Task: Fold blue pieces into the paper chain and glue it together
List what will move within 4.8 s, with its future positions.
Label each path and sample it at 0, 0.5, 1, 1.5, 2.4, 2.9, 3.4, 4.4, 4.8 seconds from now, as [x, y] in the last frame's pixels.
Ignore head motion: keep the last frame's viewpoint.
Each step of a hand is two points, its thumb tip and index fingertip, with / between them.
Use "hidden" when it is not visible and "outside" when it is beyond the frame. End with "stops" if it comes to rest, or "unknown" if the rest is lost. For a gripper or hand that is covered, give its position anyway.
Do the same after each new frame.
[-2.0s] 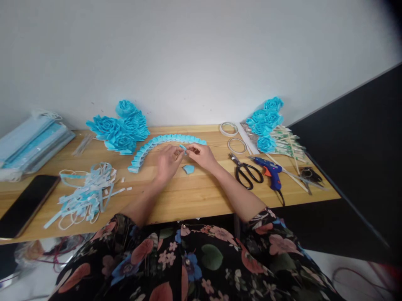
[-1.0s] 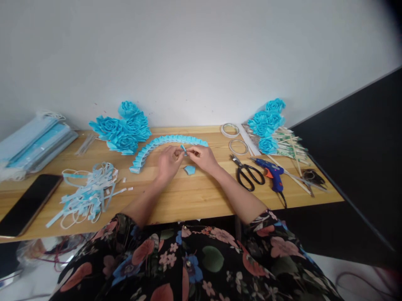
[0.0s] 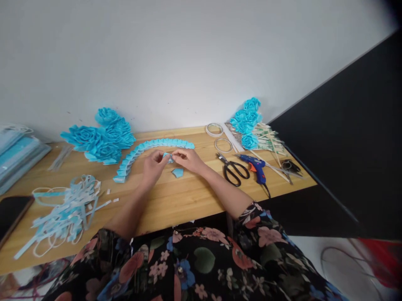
small folded blue petal piece: [169, 157] [170, 159] [170, 160] [171, 153] stops
right hand: [172, 158]/[172, 160] [172, 159]/[175, 160] [173, 158]/[175, 161] [174, 153]/[177, 156] [176, 153]/[180, 156] [174, 156]/[175, 158] stops

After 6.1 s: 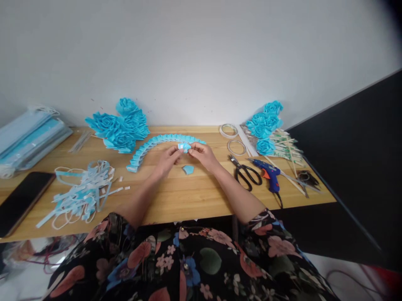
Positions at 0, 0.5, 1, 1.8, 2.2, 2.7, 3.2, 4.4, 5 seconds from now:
left hand: [183, 149]/[181, 154] [185, 155]/[181, 158] [184, 152]/[180, 158] [183, 152]/[177, 157] [182, 150]/[180, 155] [184, 153]/[184, 153] [182, 152]/[183, 155] [93, 163]/[90, 164] [137, 155]/[140, 145]

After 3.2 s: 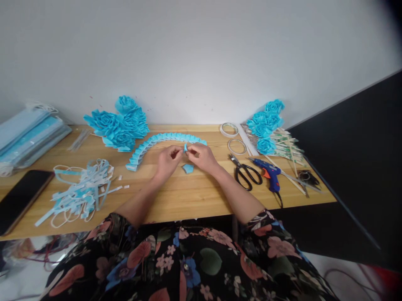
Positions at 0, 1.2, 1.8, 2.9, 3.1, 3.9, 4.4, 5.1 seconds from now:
small folded blue petal piece: [186, 148] [186, 143] [185, 145] [183, 154] [184, 156] [184, 150] stops
left hand: [182, 151]/[183, 154] [92, 161]/[89, 163] [136, 154]/[139, 143] [181, 152]/[179, 157] [182, 153]/[179, 157] [181, 152]/[182, 152] [181, 153]/[180, 153] [178, 156]/[182, 152]

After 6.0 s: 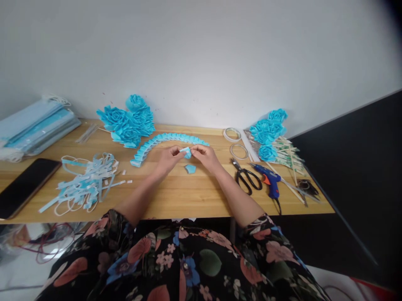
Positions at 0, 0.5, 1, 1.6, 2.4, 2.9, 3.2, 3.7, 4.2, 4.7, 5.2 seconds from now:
left hand: [186, 152]/[183, 156] [186, 154]/[183, 158] [182, 153]/[180, 157] [184, 151]/[184, 153] [184, 153]/[185, 153] [183, 154]/[185, 153] [183, 155]/[185, 154] [184, 155]/[185, 154] [180, 152]/[182, 153] [90, 161]/[91, 163] [98, 163]/[96, 149]

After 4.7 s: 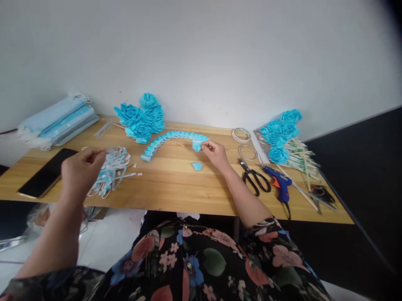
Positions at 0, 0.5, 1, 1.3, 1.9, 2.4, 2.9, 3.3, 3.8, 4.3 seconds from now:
small folded blue petal piece: [197, 145] [193, 149] [193, 154] [197, 139] [202, 138] [228, 132] [221, 144] [218, 146] stops
left hand: [106, 152]/[107, 154] [113, 154]/[112, 142] [192, 149]/[194, 150] [193, 137]/[192, 140] [198, 135]/[195, 139] [202, 145]/[207, 144] [205, 148]/[209, 148] stops
right hand: [202, 146]/[201, 149] [198, 149]/[197, 152] [197, 152]/[196, 155] [203, 143]/[199, 147] [206, 142]/[205, 145] [231, 133]/[231, 138] [224, 145]/[226, 147] [221, 148]/[223, 151] stops

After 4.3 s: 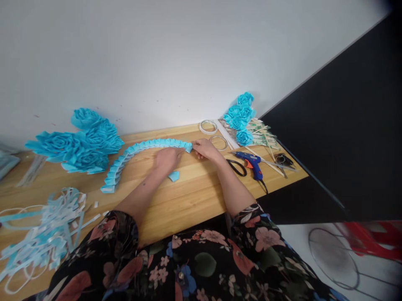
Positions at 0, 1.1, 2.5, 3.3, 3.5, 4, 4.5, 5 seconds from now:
right hand: [194, 147]/[195, 152] [195, 142]/[187, 144] [194, 143]/[185, 146] [195, 144]/[186, 146] [195, 143]/[186, 144] [196, 142]/[185, 143] [195, 143]/[186, 144] [193, 145]/[185, 147]

